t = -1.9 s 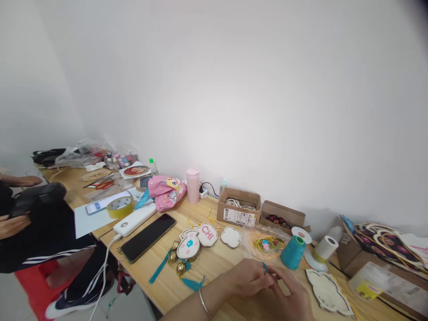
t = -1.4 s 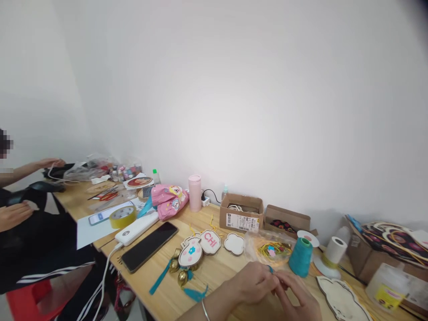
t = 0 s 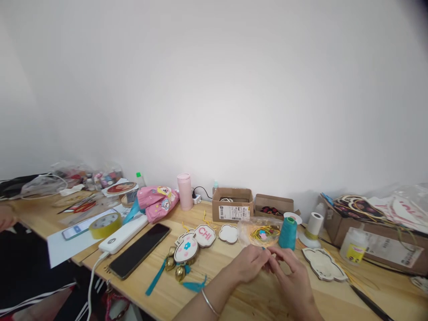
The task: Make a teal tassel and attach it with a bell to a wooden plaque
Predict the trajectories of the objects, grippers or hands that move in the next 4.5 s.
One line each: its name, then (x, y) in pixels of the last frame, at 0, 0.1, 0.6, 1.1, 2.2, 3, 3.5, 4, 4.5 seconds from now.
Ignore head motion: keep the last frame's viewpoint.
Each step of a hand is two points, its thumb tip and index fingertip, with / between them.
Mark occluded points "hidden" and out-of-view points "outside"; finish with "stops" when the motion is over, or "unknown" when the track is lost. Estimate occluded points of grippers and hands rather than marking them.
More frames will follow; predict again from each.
teal thread tassel: (265, 249) (265, 248) (263, 249) (266, 252) (278, 262) (274, 254) (271, 254) (265, 243) (263, 242)
left hand: (267, 249)/(274, 270) (267, 249)/(273, 269) (268, 252)/(273, 269) (276, 260)/(273, 270) (280, 245)/(286, 258) (271, 236)/(285, 253) (277, 247)/(277, 255) (264, 232)/(267, 237) (260, 232)/(269, 233)
right hand: (269, 255)/(266, 250) (269, 256)/(266, 250) (269, 255)/(267, 251) (274, 256)/(272, 250) (280, 244)/(277, 238) (279, 245)/(277, 247) (278, 246)/(275, 247) (283, 246)/(281, 245) (299, 273)/(299, 275)

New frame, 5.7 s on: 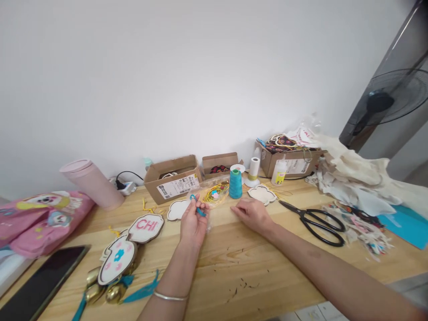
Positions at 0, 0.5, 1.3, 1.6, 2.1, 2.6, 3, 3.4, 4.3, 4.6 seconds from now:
teal thread tassel: (198, 208) (203, 210) (206, 210) (208, 210) (209, 210) (233, 202) (274, 195) (276, 168) (171, 228) (194, 229)
white spool of gold thread: (253, 171) (253, 171) (253, 171) (253, 171) (253, 167) (293, 132) (315, 156) (378, 182) (298, 181) (296, 182)
left hand: (195, 200)/(198, 195) (201, 201)/(205, 198) (204, 201)/(209, 197) (207, 201)/(212, 197) (209, 200)/(212, 197) (233, 191)/(235, 189) (281, 177)/(286, 182) (282, 149)/(285, 156) (183, 222)/(183, 239) (206, 219)/(203, 239)
right hand: (233, 206)/(239, 215) (230, 211)/(236, 221) (273, 179)/(271, 179) (285, 188)/(284, 191) (253, 162)/(256, 151) (322, 123)/(332, 117) (345, 114)/(315, 133) (378, 120)/(343, 130) (295, 170)/(299, 160) (221, 240)/(210, 240)

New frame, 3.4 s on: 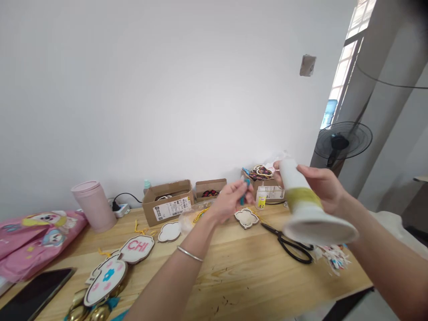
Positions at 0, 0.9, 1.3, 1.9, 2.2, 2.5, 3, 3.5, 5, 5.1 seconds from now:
teal thread tassel: (245, 191) (169, 239) (188, 236) (208, 223) (215, 232) (217, 235) (215, 235) (218, 236) (223, 254) (222, 254)
white spool of gold thread: (303, 201) (275, 205) stops
left hand: (248, 179)/(249, 183) (179, 234)/(177, 250) (197, 229)/(194, 246) (211, 218)/(216, 219) (216, 222)/(221, 223) (219, 227)/(223, 226) (219, 226)/(221, 225) (223, 230)/(228, 230) (231, 236)/(233, 238) (230, 236)/(232, 240)
right hand: (290, 166)/(282, 169) (270, 195)/(273, 187) (207, 248)/(199, 251) (227, 211)/(224, 218) (225, 223)/(221, 229) (226, 227)/(221, 230) (224, 228)/(224, 236) (222, 228)/(223, 223) (228, 214)/(224, 218) (229, 214)/(225, 221)

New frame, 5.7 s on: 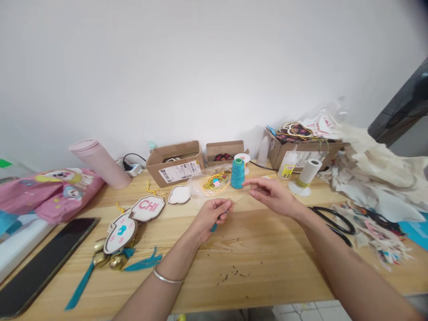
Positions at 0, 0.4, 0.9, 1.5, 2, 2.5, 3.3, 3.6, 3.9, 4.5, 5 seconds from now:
teal thread tassel: (215, 226) (217, 237) (213, 232) (216, 230) (218, 228) (221, 220) (219, 221) (220, 221) (217, 215) (214, 211) (220, 211)
left hand: (234, 203)/(235, 207) (246, 222)/(249, 225) (237, 211)/(237, 215) (238, 208)/(240, 207) (238, 208)/(240, 205) (234, 203)/(239, 205) (232, 201)/(236, 193) (231, 201)/(237, 196) (226, 194)/(234, 193) (220, 191)/(224, 193) (219, 191)/(221, 193)
right hand: (249, 191)/(241, 186) (236, 199)/(229, 189) (236, 204)/(238, 209) (238, 195)/(242, 205) (234, 196)/(236, 202) (236, 196)/(234, 199) (232, 201)/(226, 204) (234, 202)/(228, 203) (239, 203)/(233, 204) (241, 230)/(235, 236) (244, 223)/(241, 228)

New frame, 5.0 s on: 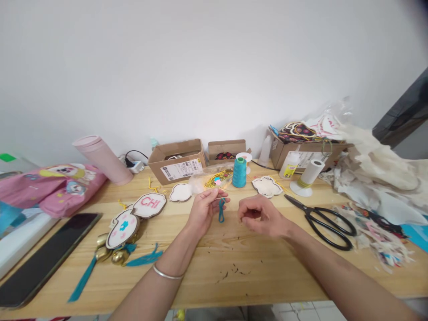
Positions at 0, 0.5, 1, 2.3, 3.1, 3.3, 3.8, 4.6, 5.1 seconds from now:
teal thread tassel: (221, 210) (218, 220) (226, 236) (234, 208) (235, 216) (233, 215) (225, 204) (228, 211) (240, 214)
left hand: (221, 190)/(223, 192) (228, 195)/(231, 200) (242, 216)/(248, 219) (231, 201)/(232, 192) (237, 207)/(238, 203) (235, 206)/(237, 204) (213, 187)/(211, 190) (209, 186)/(205, 185) (237, 208)/(240, 209)
right hand: (246, 222)/(243, 227) (240, 214)/(243, 218) (240, 199)/(236, 203) (237, 198)/(235, 204) (237, 203)/(239, 210) (236, 204)/(239, 211) (240, 199)/(253, 212) (237, 210)/(251, 223) (238, 202)/(239, 211)

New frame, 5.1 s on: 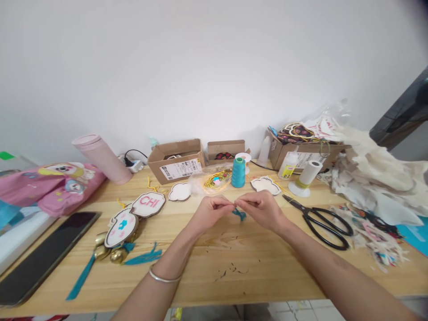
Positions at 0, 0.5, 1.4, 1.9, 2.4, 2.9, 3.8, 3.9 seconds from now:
teal thread tassel: (239, 214) (239, 213) (220, 213) (222, 224) (223, 222) (247, 195) (229, 214) (230, 215)
left hand: (236, 207)/(238, 209) (235, 207)/(238, 203) (225, 195)/(229, 189) (239, 208)/(232, 187) (237, 207)/(241, 207) (232, 213)/(233, 225) (235, 203)/(240, 214) (236, 206)/(243, 215)
right hand: (237, 202)/(237, 211) (241, 194)/(239, 201) (236, 196)/(233, 200) (239, 192)/(237, 196) (236, 201)/(235, 206) (255, 185)/(254, 189) (249, 188)/(258, 202) (250, 184)/(256, 199)

